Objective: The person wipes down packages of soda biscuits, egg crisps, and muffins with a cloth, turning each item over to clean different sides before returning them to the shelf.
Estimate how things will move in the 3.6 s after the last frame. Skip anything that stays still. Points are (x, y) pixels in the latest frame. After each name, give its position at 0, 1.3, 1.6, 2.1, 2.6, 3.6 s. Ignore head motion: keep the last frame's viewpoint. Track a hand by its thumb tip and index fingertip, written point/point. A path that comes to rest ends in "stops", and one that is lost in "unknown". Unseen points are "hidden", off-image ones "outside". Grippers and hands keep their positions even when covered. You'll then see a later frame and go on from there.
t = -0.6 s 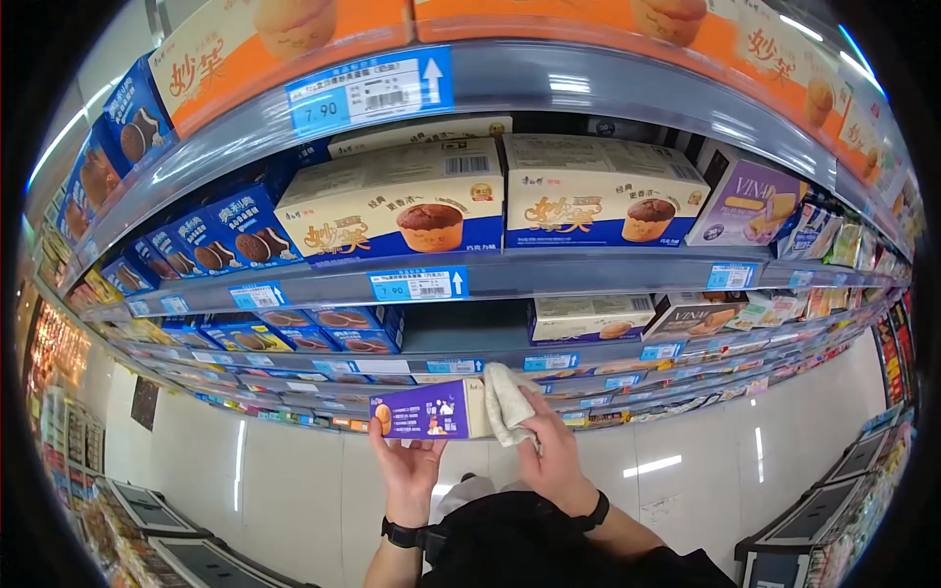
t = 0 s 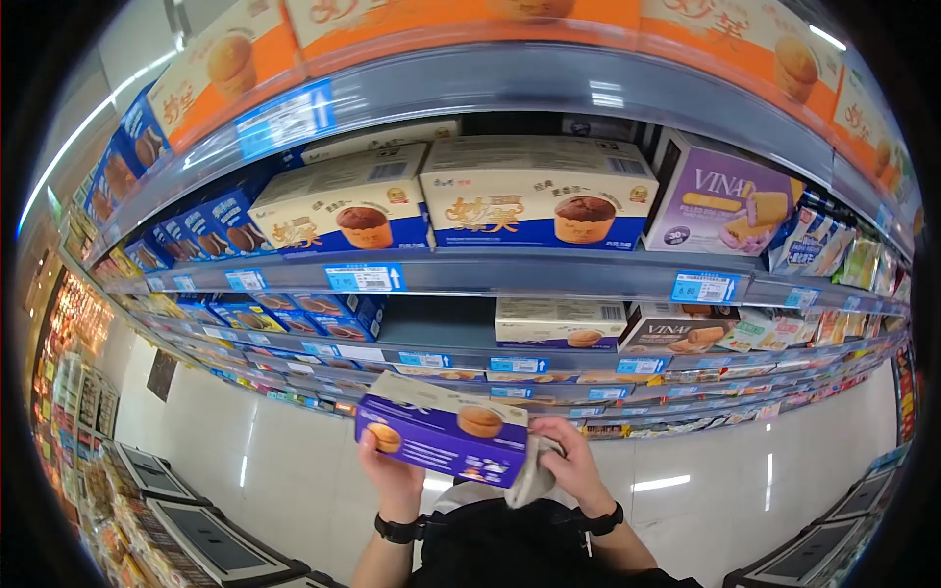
purple and cream muffin box: (443, 428) (415, 335) (420, 336) (422, 335) (424, 332) (429, 314)
light grey cleaning cloth: (532, 472) (447, 409) (448, 401) (447, 404) (452, 400) (457, 403)
left hand: (359, 432)/(379, 401) (374, 375)/(359, 345) (364, 365)/(362, 347) (368, 363)/(357, 351) (378, 360)/(363, 334) (440, 364)/(412, 318)
right hand: (545, 445)/(539, 424) (461, 379)/(486, 345) (474, 377)/(495, 350) (472, 383)/(487, 359) (474, 372)/(485, 358) (459, 373)/(467, 331)

